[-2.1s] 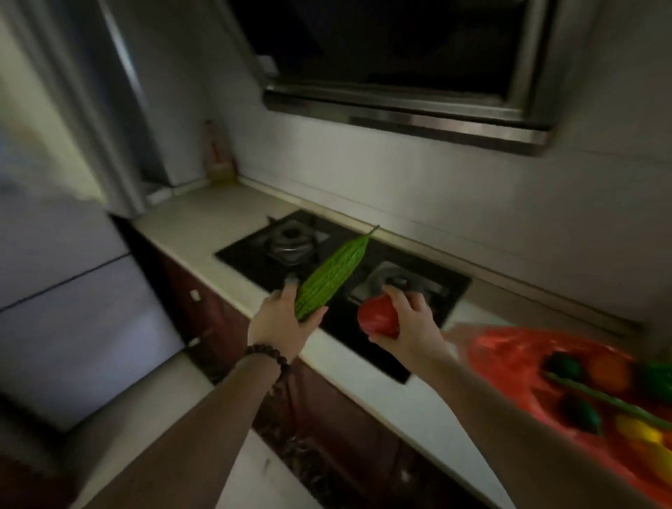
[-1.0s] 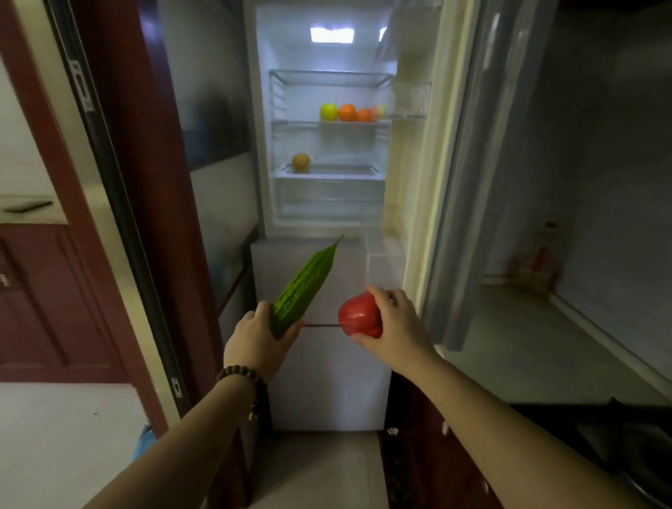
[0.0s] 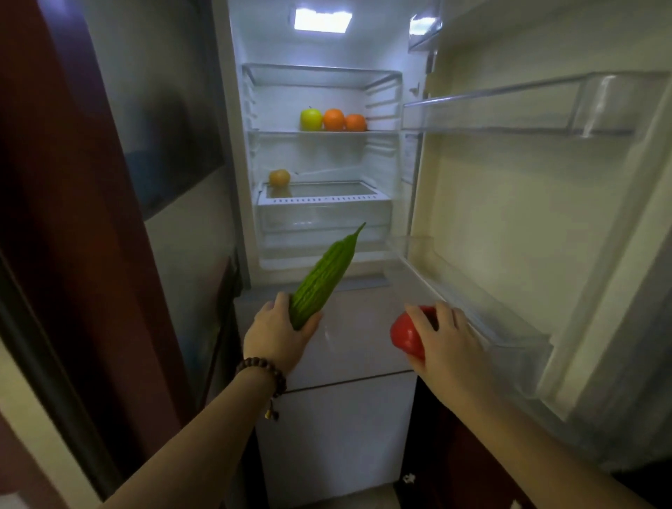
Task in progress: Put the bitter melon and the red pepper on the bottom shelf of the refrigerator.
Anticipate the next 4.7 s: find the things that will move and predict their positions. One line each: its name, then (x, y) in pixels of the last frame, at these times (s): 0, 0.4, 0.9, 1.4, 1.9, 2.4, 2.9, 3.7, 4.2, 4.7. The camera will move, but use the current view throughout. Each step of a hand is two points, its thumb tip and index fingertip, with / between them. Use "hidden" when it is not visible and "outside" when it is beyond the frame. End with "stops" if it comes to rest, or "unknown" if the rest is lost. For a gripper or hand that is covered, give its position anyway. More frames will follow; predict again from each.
green bitter melon: (318, 287) (325, 268) (307, 196) (313, 171) (326, 172) stops
red bell pepper: (413, 331) (405, 301) (348, 206) (355, 168) (357, 168) (356, 169) (350, 169) (273, 177) stops
refrigerator door with clear racks: (530, 178) (535, 177) (473, 151) stops
left hand: (319, 310)/(295, 310) (325, 288)/(306, 286) (311, 210)/(298, 208) (321, 175)/(313, 164) (330, 175)/(328, 164) (329, 179)/(328, 169) (322, 172)/(313, 164) (310, 196)/(292, 201) (310, 195)/(291, 197) (320, 200)/(306, 190)
right hand: (405, 357)/(407, 305) (399, 324)/(404, 278) (343, 220)/(347, 187) (350, 179)/(356, 153) (353, 180)/(358, 154) (353, 180)/(357, 156) (346, 180)/(353, 156) (273, 184)/(273, 165) (286, 181)/(287, 162) (325, 195)/(325, 182)

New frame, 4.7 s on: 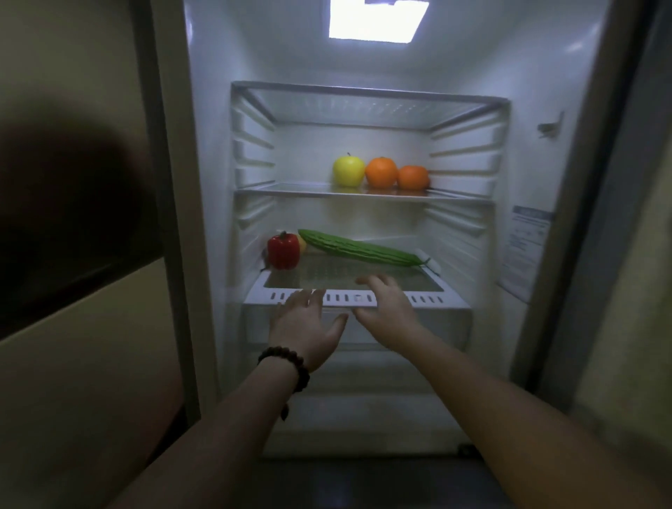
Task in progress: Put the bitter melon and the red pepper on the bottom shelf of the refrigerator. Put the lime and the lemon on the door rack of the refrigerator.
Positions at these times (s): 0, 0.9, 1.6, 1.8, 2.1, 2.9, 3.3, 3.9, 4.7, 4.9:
left hand: (344, 309)/(322, 285) outside unknown

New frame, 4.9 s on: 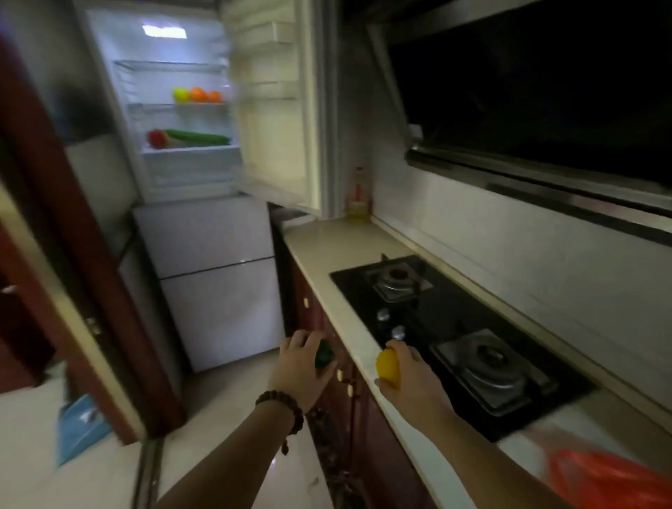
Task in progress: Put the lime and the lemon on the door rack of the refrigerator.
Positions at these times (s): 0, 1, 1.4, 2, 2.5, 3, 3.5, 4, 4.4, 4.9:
dark green lime: (320, 355) (175, 204) (191, 141) (215, 83) (238, 81) (240, 94) stops
yellow lemon: (390, 366) (231, 216) (226, 148) (235, 83) (259, 88) (267, 96) stops
left hand: (334, 357)/(326, 330) (179, 206)/(171, 189) (196, 144)/(190, 126) (217, 89)/(213, 75) (235, 83)/(238, 72) (232, 86)/(239, 77) (228, 89)/(233, 76) (253, 100)/(250, 79) (254, 100)/(251, 77) (273, 114)/(285, 92)
right hand: (375, 374)/(387, 336) (217, 223)/(222, 199) (214, 153)/(214, 131) (222, 91)/(222, 72) (245, 90)/(244, 77) (242, 86)/(242, 77) (236, 91)/(244, 77) (277, 108)/(267, 84) (274, 107)/(265, 82) (285, 125)/(294, 100)

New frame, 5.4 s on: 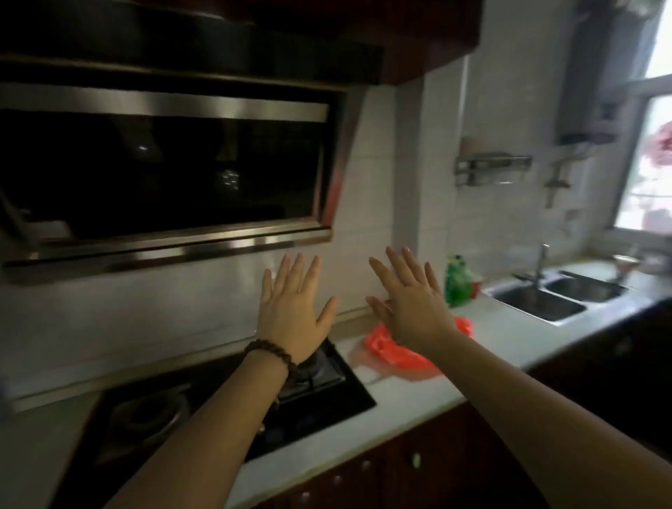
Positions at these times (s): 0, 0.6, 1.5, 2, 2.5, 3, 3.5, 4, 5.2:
dark green lime: hidden hidden (402, 318) (395, 325) (396, 321) (381, 298) (323, 383) outside hidden
yellow lemon: hidden (428, 331) (428, 331) (423, 326) (422, 326) (400, 302) (346, 355) (227, 447) outside
left hand: (337, 293)/(317, 251) (435, 306)/(421, 281) (409, 322)/(400, 313) (399, 325)/(390, 318) (401, 320)/(389, 313) (390, 299)/(376, 293) (338, 376)/(311, 372) outside unknown
right hand: (369, 292)/(373, 253) (458, 316)/(463, 289) (435, 329)/(432, 315) (425, 328)/(420, 318) (426, 327)/(419, 318) (406, 303)/(399, 291) (357, 358)/(340, 338) (246, 461)/(213, 422) outside

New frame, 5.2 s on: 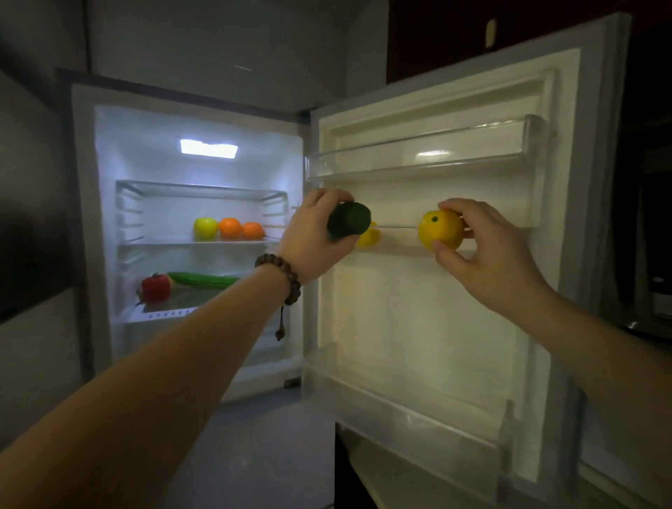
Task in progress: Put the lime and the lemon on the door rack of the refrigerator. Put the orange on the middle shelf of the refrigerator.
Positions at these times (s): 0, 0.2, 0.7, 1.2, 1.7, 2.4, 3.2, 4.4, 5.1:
dark green lime: (350, 219) (367, 199) (391, 219) (389, 231) stops
yellow lemon: (441, 230) (422, 202) (419, 224) (414, 232) (422, 237) stops
left hand: (356, 237)/(351, 203) (369, 216)/(371, 183) (387, 226)/(408, 207) (388, 223)/(409, 208) (401, 210)/(416, 191) outside unknown
right hand: (433, 244)/(438, 206) (417, 215)/(421, 182) (421, 226)/(415, 210) (418, 222)/(406, 215) (430, 210)/(423, 204) outside unknown

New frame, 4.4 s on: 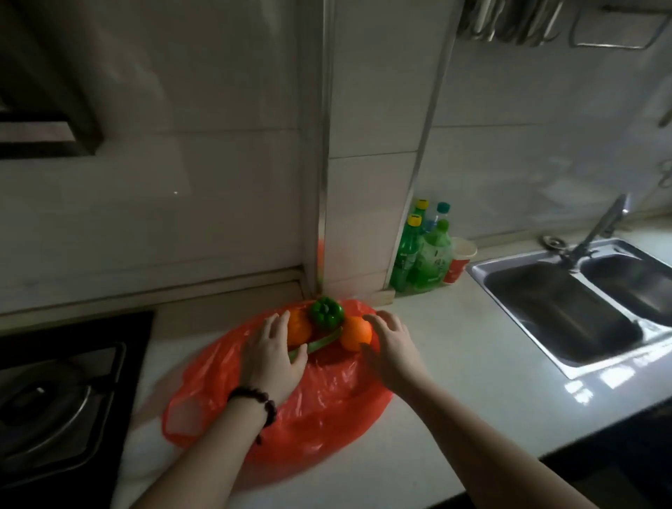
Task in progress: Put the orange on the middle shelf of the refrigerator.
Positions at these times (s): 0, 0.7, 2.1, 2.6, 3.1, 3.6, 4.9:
orange: (297, 326) (300, 322) (137, 434) hidden hidden hidden hidden
orange: (355, 334) (353, 334) (236, 377) outside hidden hidden hidden
left hand: (304, 344)/(286, 313) (314, 330)/(296, 297) (181, 432)/(102, 412) unknown
right hand: (361, 343)/(364, 312) (351, 347)/(352, 305) (231, 412)/(228, 347) unknown

